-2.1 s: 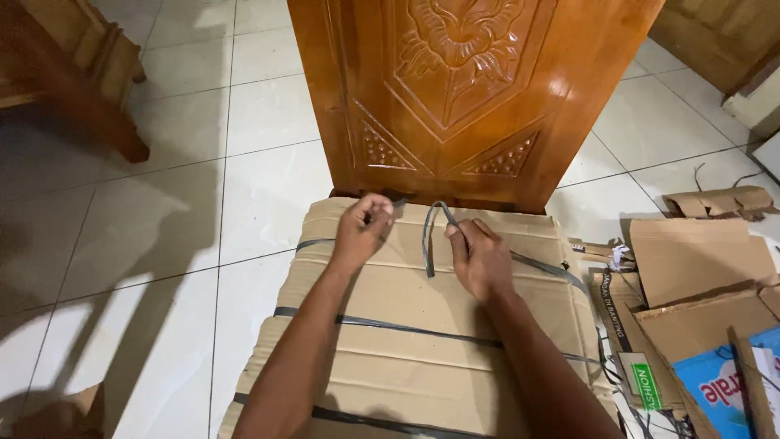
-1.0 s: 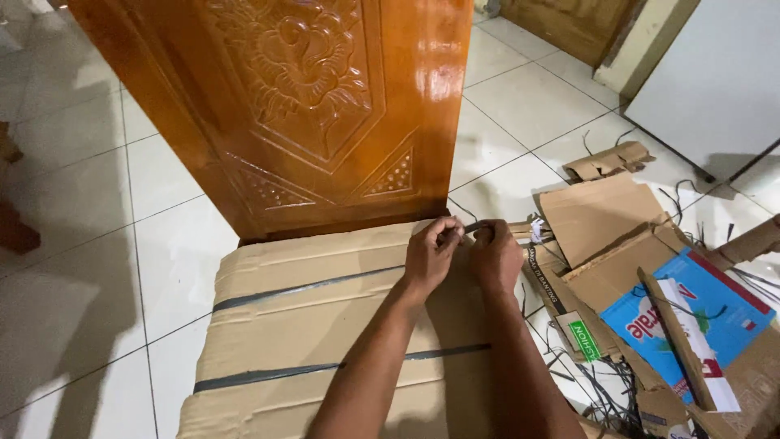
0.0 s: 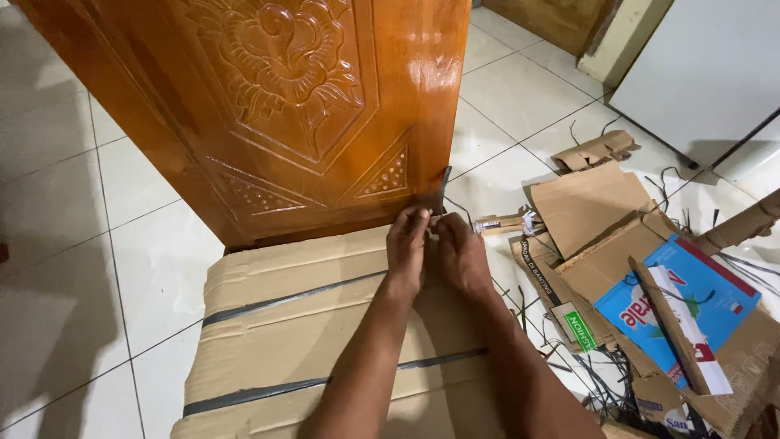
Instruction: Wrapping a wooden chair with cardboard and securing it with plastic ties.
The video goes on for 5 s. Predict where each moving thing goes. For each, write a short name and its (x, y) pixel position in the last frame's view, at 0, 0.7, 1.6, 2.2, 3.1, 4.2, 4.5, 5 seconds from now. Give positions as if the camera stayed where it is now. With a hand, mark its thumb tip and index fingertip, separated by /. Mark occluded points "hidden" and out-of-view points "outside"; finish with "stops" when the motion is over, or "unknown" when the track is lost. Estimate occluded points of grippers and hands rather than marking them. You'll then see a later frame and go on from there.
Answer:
dark plastic tie strip: (335, 285) (331, 280) (327, 259) (337, 255) (343, 257) (345, 268) (344, 272) (350, 270)
left hand: (424, 210)/(428, 210) (451, 224)/(450, 219) (211, 276)/(199, 284) (233, 281)/(214, 277) (238, 262)/(227, 288) (449, 236)/(453, 236) (454, 240)/(455, 242) (466, 243)/(468, 245)
right hand: (442, 227)/(435, 226) (435, 246)/(433, 249) (425, 241)/(423, 240) (447, 227)/(440, 228) (442, 225)/(435, 229) (462, 230)/(462, 228) (477, 239)/(481, 233) (478, 251)/(476, 246)

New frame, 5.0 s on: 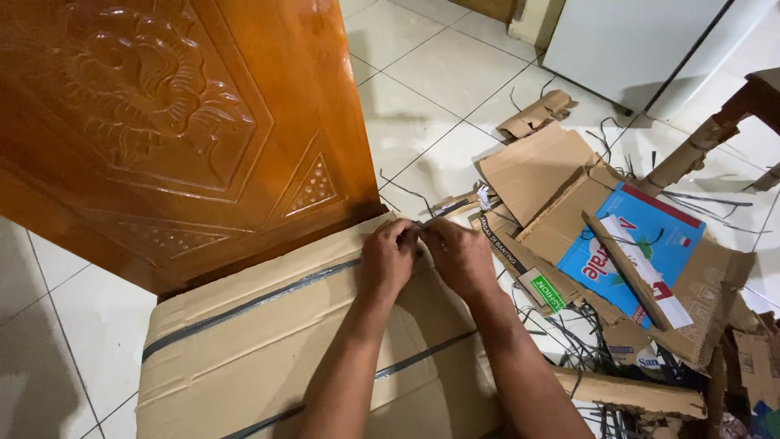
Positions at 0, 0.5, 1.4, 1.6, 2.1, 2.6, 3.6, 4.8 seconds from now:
left hand: (416, 232)/(418, 233) (418, 240)/(417, 239) (421, 244)/(427, 234) (421, 233)/(422, 232) (416, 231)/(419, 252) (416, 230)/(413, 255) (417, 236)/(417, 257) (415, 229)/(421, 253)
right hand: (427, 238)/(425, 234) (430, 236)/(428, 228) (431, 231)/(427, 245) (425, 233)/(424, 242) (433, 239)/(441, 238) (443, 242)/(451, 263) (434, 211)/(436, 212) (422, 219)/(418, 223)

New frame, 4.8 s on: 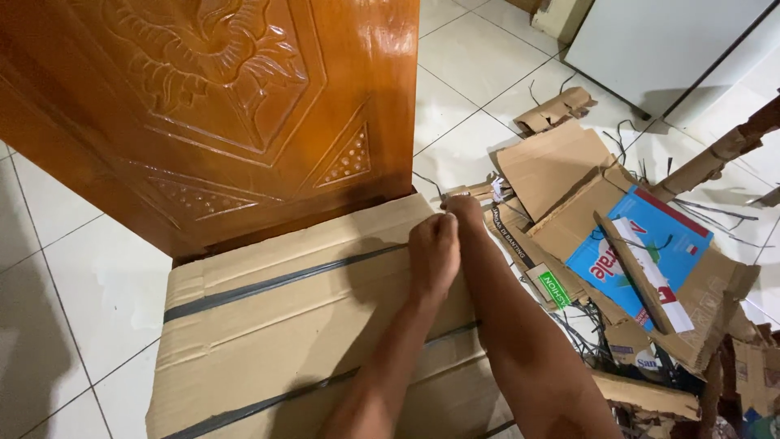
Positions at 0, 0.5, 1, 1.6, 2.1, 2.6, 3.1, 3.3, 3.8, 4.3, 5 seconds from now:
left hand: (451, 213)/(455, 239) (452, 262)/(423, 225) (450, 284)/(455, 238) (446, 232)/(446, 228) stops
right hand: (448, 204)/(442, 208) (438, 203)/(437, 209) (438, 205)/(441, 208) (441, 204)/(431, 204) (443, 204)/(436, 199) (458, 213)/(455, 212) (456, 239)/(457, 233) (461, 232)/(459, 229) (457, 221)/(462, 216) (455, 236)/(453, 228) (451, 228)/(448, 237)

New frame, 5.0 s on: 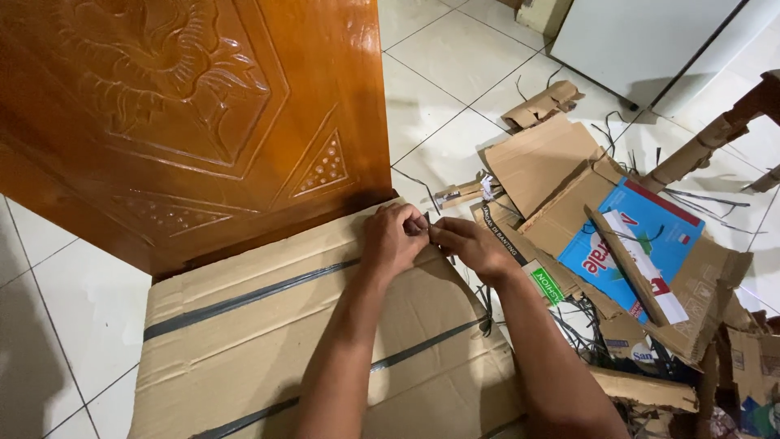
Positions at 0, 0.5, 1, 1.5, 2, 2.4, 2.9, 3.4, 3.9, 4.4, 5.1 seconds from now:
dark plastic tie strip: (294, 280) (293, 280) (297, 276) (292, 279) (292, 280) (288, 281) (288, 283) (294, 282) (293, 277) (271, 262) (271, 262)
carved wooden chair with cardboard-wrapped seat: (277, 256) (277, 256) (277, 256) (277, 256) (277, 256) (277, 256) (277, 256) (277, 256) (277, 256) (277, 256) (272, 279)
left hand: (427, 234)/(423, 230) (428, 235)/(421, 230) (426, 236)/(417, 234) (425, 237)/(420, 235) (432, 247)/(423, 238) (425, 235)/(417, 232) (432, 233)/(415, 239) (430, 236)/(416, 241) (429, 218)/(419, 224) (365, 201)/(369, 213) (136, 431)/(125, 437)
right hand: (430, 231)/(428, 240) (431, 226)/(434, 237) (442, 221)/(445, 223) (442, 221)/(446, 223) (458, 207)/(458, 214) (446, 206)/(433, 203) (466, 194)/(456, 205) (448, 204)/(448, 214) (457, 191)/(450, 199) (413, 244)/(416, 224) (427, 276)/(451, 288)

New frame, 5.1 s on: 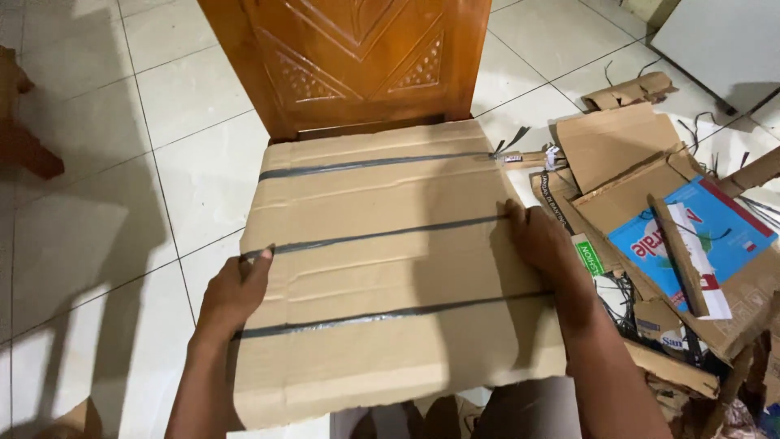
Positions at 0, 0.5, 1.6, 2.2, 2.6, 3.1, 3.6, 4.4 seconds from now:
carved wooden chair with cardboard-wrapped seat: (375, 177) (374, 189) (354, 173) (368, 202) (387, 199) (381, 193) stops
left hand: (273, 255)/(251, 267) (283, 273)/(250, 245) (380, 370)/(411, 336) (444, 422)/(440, 375) (473, 422)/(462, 360) outside outside outside
right hand: (512, 198)/(524, 221) (521, 213)/(538, 204) (483, 356)/(487, 317) (497, 370)/(516, 334) (496, 384)/(513, 348) outside outside outside

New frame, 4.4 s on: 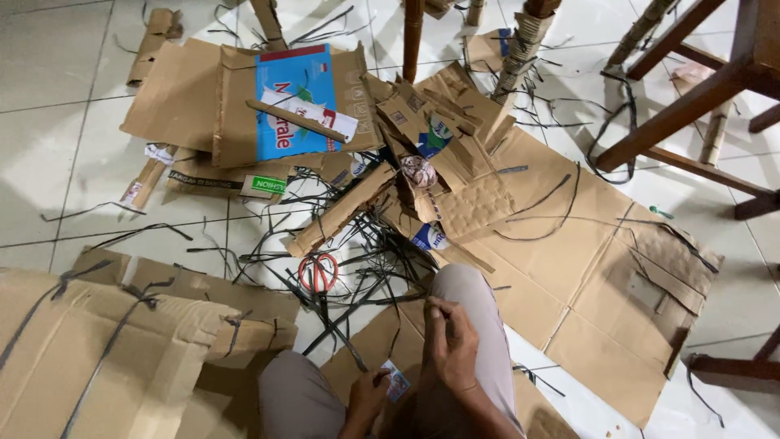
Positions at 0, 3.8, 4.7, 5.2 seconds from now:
plain folded cardboard sheet: (180, 95) (180, 95) (237, 83) (242, 173)
flattened carton with blue label: (296, 104) (401, 135) (462, 171) (462, 171)
right hand: (434, 314)/(430, 303) (278, 147)/(289, 145) (295, 108)/(298, 111) (358, 224)/(352, 225)

